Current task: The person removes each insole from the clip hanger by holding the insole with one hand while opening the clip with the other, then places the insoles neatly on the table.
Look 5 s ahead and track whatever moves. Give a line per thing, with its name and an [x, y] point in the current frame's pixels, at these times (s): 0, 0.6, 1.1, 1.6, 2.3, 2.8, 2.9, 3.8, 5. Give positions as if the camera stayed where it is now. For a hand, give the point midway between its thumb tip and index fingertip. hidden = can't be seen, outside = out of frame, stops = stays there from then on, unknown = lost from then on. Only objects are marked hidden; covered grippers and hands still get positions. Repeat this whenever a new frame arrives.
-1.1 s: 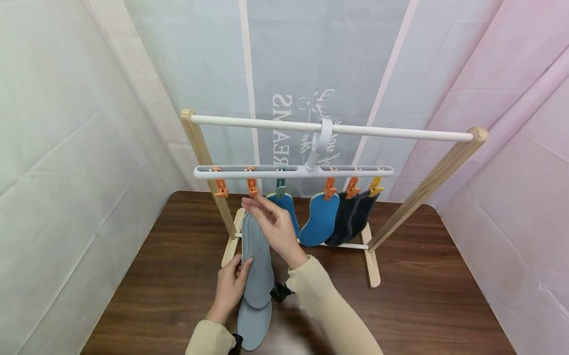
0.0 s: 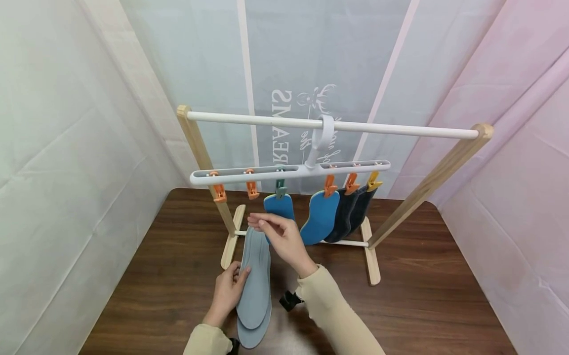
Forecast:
gray insole: [255, 278] [253, 285] [254, 289] [256, 290] [255, 292] [255, 293] [255, 293] [260, 294] [260, 294]
left hand: [251, 271] [251, 278] [252, 282] [253, 282] [251, 282] [250, 283] [250, 283] [249, 280] [270, 243]

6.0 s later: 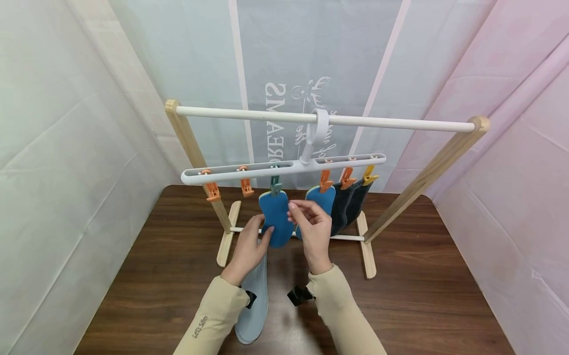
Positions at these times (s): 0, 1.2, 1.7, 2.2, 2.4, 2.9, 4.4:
blue insole: [276, 219] [278, 222] [276, 224] [276, 225] [276, 221] [276, 223] [275, 239]
left hand: [275, 223] [274, 227] [272, 228] [273, 228] [273, 227] [274, 231] [274, 247]
right hand: [295, 205] [292, 191] [285, 184] [285, 181] [284, 181] [284, 179] [281, 175]

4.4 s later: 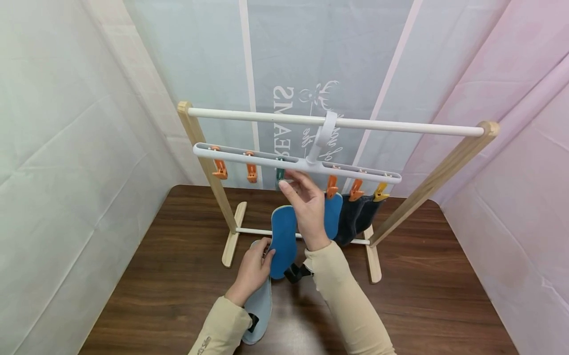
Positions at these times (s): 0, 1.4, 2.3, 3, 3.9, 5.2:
blue insole: [284, 242] [282, 246] [284, 258] [286, 269] [288, 276] [294, 285]
left hand: [279, 249] [278, 254] [281, 264] [284, 273] [287, 280] [291, 285]
right hand: [288, 178] [287, 186] [292, 203] [294, 206] [295, 207] [298, 209]

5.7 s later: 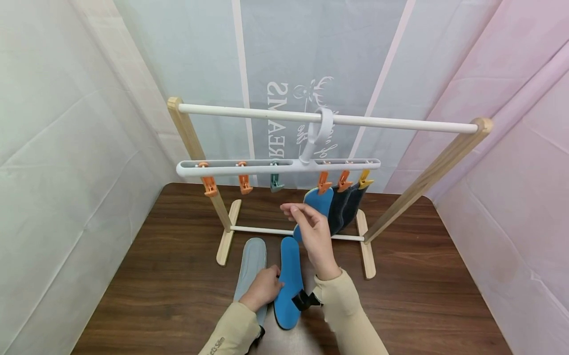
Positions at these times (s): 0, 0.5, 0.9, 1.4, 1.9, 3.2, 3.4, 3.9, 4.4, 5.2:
blue insole: [320, 203] [320, 203] [320, 203] [320, 203] [320, 203] [320, 203] [320, 203] [320, 203] [316, 201] [311, 223]
left hand: [286, 283] [286, 283] [286, 283] [286, 284] [289, 274] [299, 239] [300, 236] [307, 228] stops
right hand: [292, 208] [293, 207] [293, 208] [293, 208] [296, 208] [301, 206] [302, 205] [303, 206] [304, 206] [314, 205]

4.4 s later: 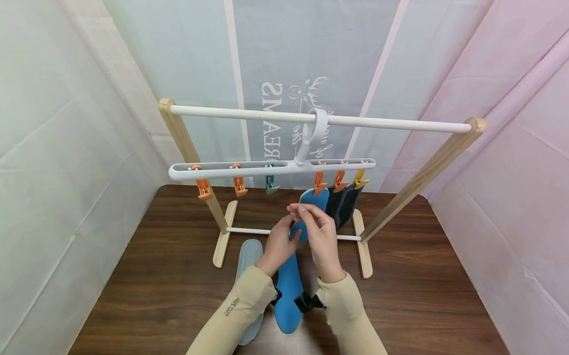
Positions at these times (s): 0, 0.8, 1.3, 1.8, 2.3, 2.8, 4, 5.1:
blue insole: [311, 202] [306, 224] [309, 221] [308, 224] [307, 227] [308, 228] [306, 238] [294, 244]
left hand: [304, 224] [302, 228] [301, 230] [301, 234] [301, 236] [301, 237] [297, 248] [287, 257]
right hand: [299, 207] [310, 206] [333, 202] [333, 196] unknown

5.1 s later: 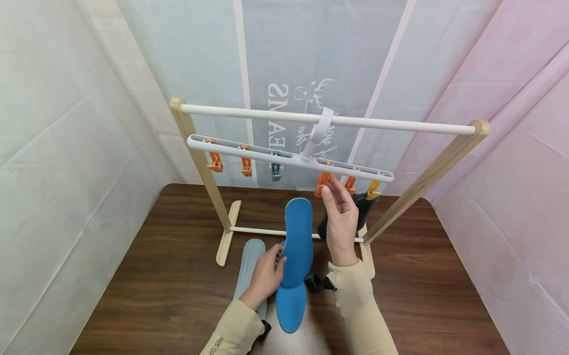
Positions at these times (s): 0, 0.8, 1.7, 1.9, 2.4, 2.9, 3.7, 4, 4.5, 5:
blue insole: [298, 243] [295, 248] [292, 260] [293, 265] [293, 277] [291, 283] [291, 289] stops
left hand: [290, 257] [289, 262] [288, 273] [288, 276] [288, 286] [287, 290] [284, 299] [282, 297] [280, 287] [280, 285]
right hand: [334, 183] [332, 189] [330, 193] [332, 194] [331, 196] stops

